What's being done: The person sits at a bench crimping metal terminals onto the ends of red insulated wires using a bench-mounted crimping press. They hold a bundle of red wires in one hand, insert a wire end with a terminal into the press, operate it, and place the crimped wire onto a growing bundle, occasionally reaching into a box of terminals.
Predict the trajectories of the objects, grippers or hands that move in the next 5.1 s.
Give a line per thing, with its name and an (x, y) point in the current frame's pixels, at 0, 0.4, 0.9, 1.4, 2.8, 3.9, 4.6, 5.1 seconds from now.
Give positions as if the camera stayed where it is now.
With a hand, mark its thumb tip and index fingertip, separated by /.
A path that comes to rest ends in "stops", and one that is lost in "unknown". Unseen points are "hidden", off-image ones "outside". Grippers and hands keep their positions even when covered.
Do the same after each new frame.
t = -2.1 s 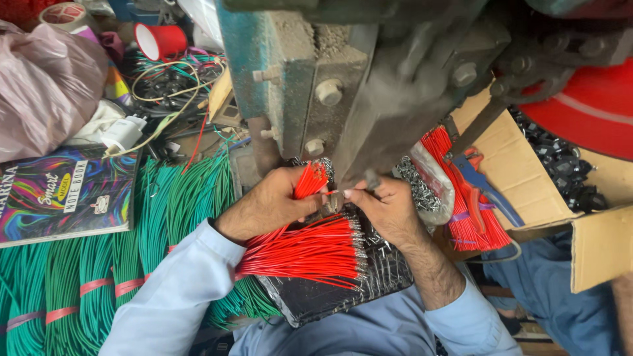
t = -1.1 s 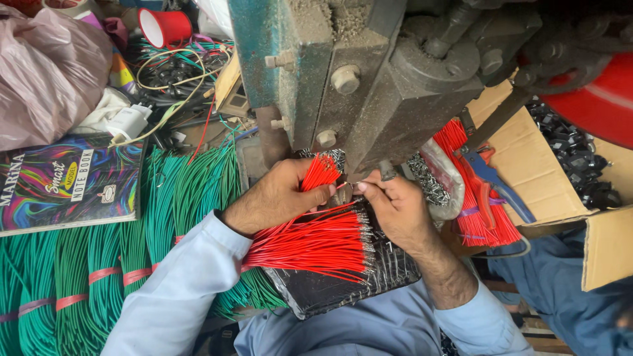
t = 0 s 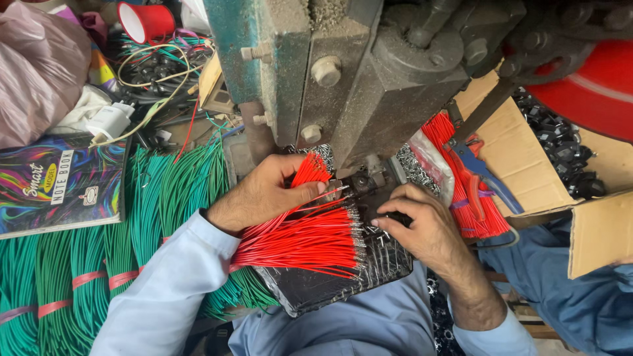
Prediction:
right hand: (378, 219)/(382, 209) (370, 194)/(367, 187) (348, 180)/(348, 181) (345, 182)/(344, 179) (388, 212)/(388, 205) (357, 179)/(353, 177) (350, 180)/(349, 182) (349, 180)/(346, 178)

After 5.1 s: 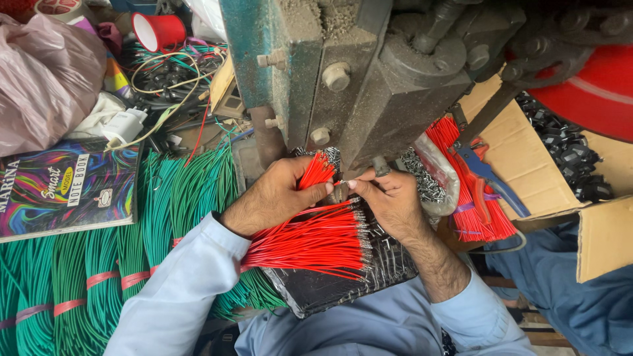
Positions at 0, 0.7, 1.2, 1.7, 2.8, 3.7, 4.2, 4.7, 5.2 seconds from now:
right hand: (354, 184)/(352, 182) (356, 183)/(354, 182) (355, 185)/(350, 182) (389, 217)/(386, 207) (358, 182)/(355, 182) (378, 207)/(372, 200) (387, 208)/(384, 200) (370, 183)/(365, 176) (362, 180)/(361, 177)

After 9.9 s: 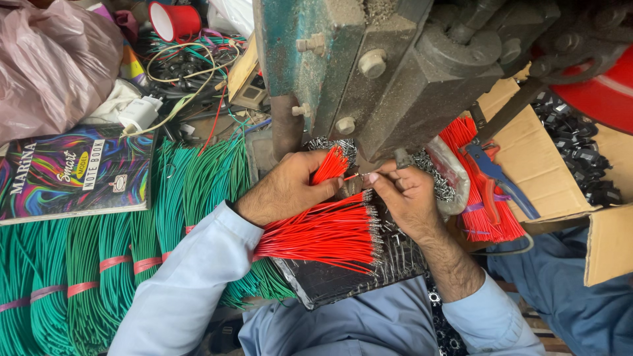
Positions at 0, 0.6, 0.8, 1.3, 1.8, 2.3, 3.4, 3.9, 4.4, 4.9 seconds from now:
left hand: (338, 185)/(340, 175) (335, 184)/(336, 175) (335, 184)/(335, 176) (340, 195)/(337, 183) (341, 192)/(342, 178) (338, 185)/(340, 178) (337, 185)/(337, 180) (342, 197)/(340, 185) (343, 193)/(343, 180) (340, 187)/(340, 178)
right hand: (374, 176)/(368, 172) (366, 179)/(362, 179) (366, 179)/(363, 177) (385, 198)/(379, 191) (394, 192)/(388, 185) (370, 175)/(366, 175) (362, 176)/(361, 180) (390, 204)/(384, 194) (395, 210)/(393, 205) (374, 182)/(372, 173)

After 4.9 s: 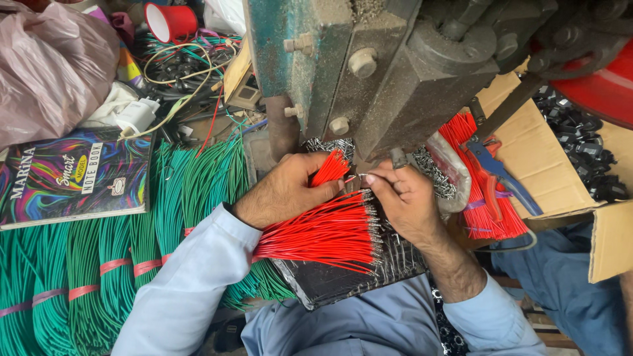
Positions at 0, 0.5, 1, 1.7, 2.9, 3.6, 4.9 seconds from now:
right hand: (375, 180)/(372, 171) (366, 177)/(364, 176) (364, 178)/(363, 179) (366, 177)/(364, 175) (366, 179)/(365, 176) (394, 221)/(394, 212) (365, 178)/(363, 180)

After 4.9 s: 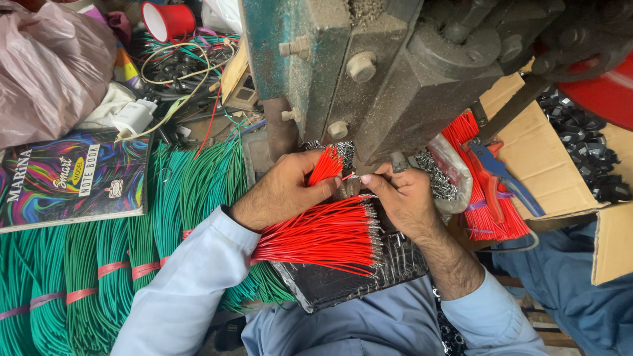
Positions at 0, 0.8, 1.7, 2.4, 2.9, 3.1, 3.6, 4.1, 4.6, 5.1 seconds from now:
right hand: (366, 178)/(363, 180) (366, 176)/(364, 176) (365, 178)/(363, 179) (366, 175)/(361, 171) (363, 175)/(361, 177) (364, 175)/(361, 176) (367, 185)/(363, 180) (393, 214)/(394, 207) (393, 214)/(392, 205) (399, 210)/(400, 203)

